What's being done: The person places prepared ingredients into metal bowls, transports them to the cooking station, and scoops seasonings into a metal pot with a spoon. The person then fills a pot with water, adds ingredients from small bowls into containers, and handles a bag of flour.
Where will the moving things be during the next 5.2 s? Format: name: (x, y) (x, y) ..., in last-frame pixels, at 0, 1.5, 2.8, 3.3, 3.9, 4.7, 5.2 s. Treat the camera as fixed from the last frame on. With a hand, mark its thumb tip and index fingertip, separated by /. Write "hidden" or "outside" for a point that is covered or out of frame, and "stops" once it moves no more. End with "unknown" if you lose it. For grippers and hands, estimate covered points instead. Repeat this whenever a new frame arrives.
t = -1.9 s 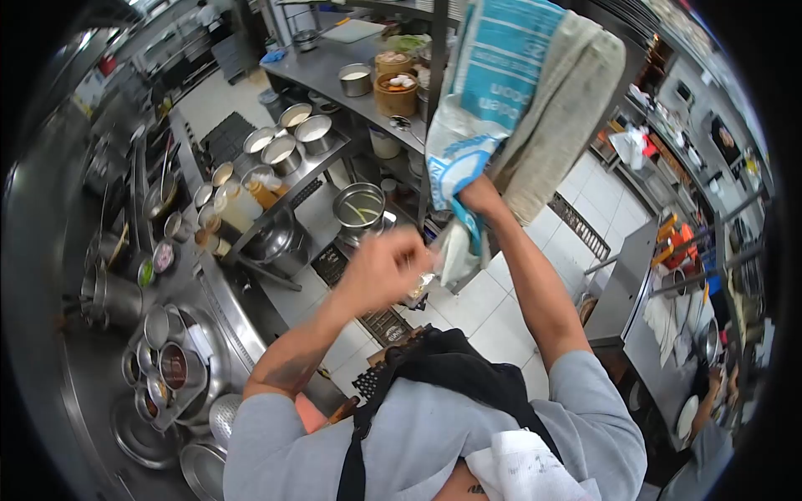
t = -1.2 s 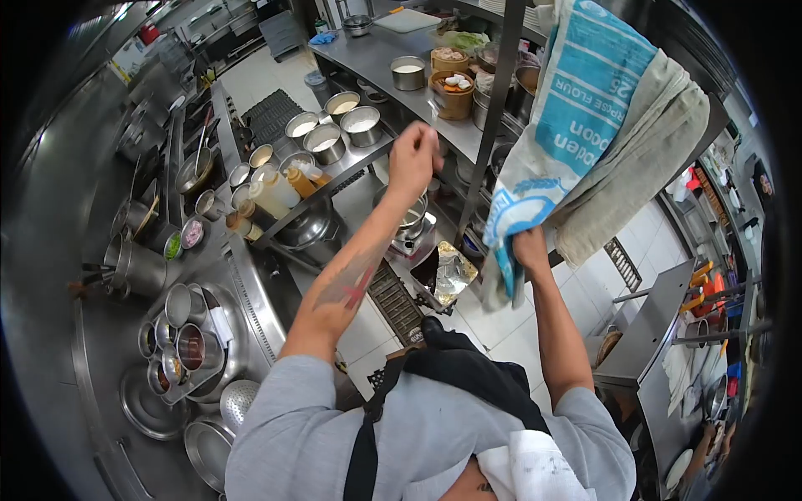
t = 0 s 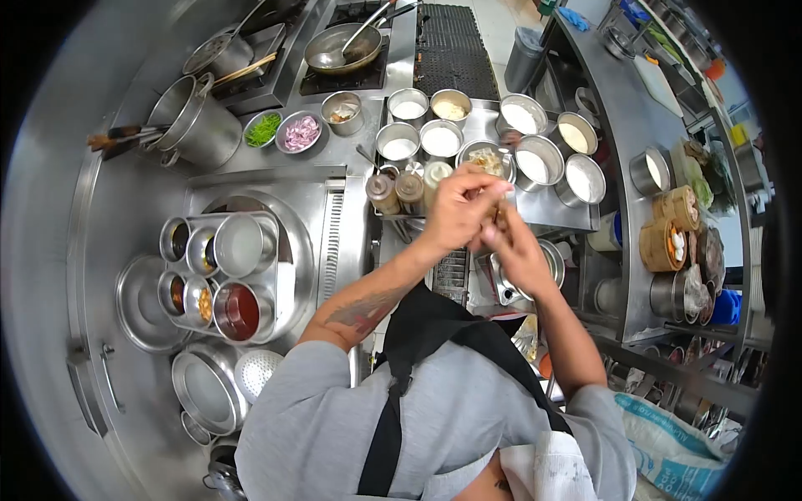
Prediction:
blue and white flour sack cloth: (670, 451) (670, 451) (670, 451) (670, 451) (670, 451) (670, 451) (681, 471)
metal spoon: (497, 210) (513, 96) hidden (399, 103) (421, 126) hidden hidden
small metal bowl of brown ingredients: (342, 113) (346, 107) (486, 122) stops
left hand: (497, 188)/(501, 184) (343, 115)/(342, 119) (321, 137)/(330, 139) (389, 112)/(390, 111) (421, 120)/(421, 120) (638, 360)/(662, 344) (637, 483)/(638, 475)
right hand: (495, 229)/(493, 203) (527, 109)/(521, 110) (378, 139)/(377, 132) (492, 137)/(492, 131) (557, 205)/(558, 203) (594, 387)/(596, 380) (565, 462)/(567, 456)

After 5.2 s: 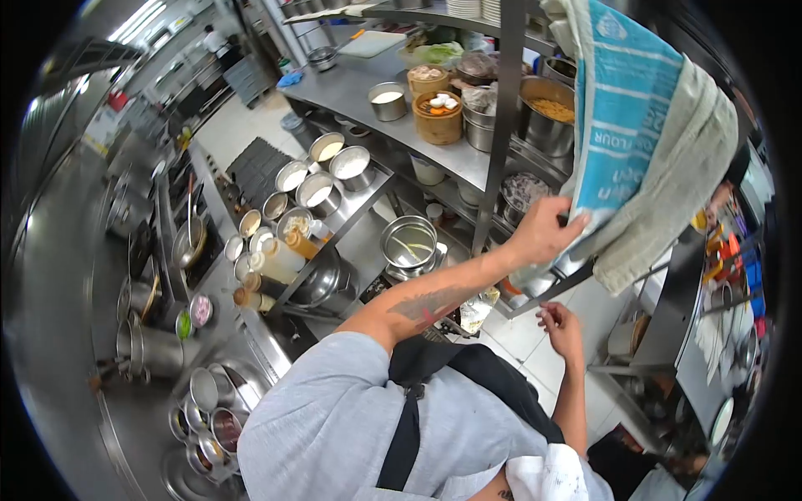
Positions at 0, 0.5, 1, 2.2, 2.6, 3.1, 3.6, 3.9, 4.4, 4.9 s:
blue and white flour sack cloth: (614, 138) (555, 175) (555, 175) (555, 175) (555, 175) (555, 175) (555, 175) (555, 175) (580, 186) (579, 143)
metal pot with white contents: (388, 101) (388, 101) (386, 99) (295, 126) (191, 236) (203, 272) (204, 251) (206, 226) hidden hidden
left hand: (582, 219)/(578, 216) (395, 141)/(397, 144) (377, 103)/(379, 105) (283, 140)/(283, 142) (186, 248)/(186, 249) (210, 285)/(212, 286) (201, 223)/(197, 218) (321, 189)/(315, 154) (536, 231)/(535, 226) (468, 270)/(469, 269)
right hand: (544, 313)/(542, 308) (546, 327)/(547, 324) (484, 372)/(481, 377) (494, 337)/(491, 339) (457, 296)/(455, 296) (410, 276)/(410, 278) (433, 304)/(439, 309) (459, 334)/(461, 333) (565, 319)/(571, 316) (592, 244)/(601, 255)

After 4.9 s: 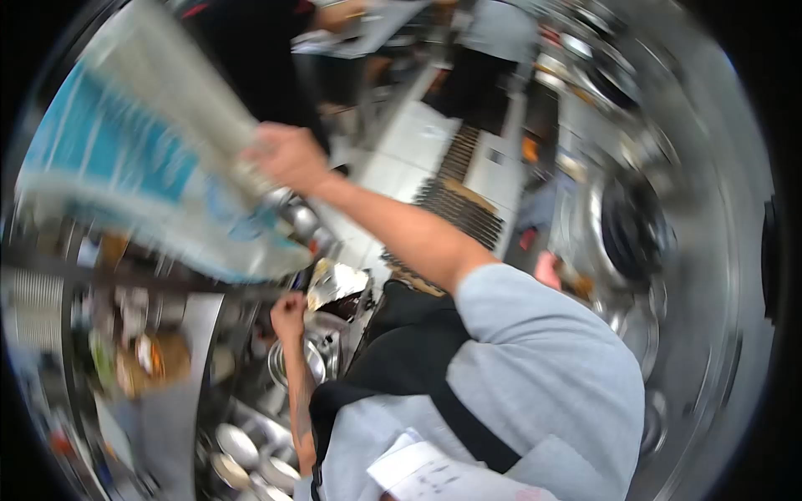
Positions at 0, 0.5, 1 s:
left hand: (302, 297)/(301, 296) (370, 283)/(367, 284) (374, 258)/(365, 260)
right hand: (243, 160)/(253, 150) (428, 231)/(426, 215) (490, 230)/(491, 222)

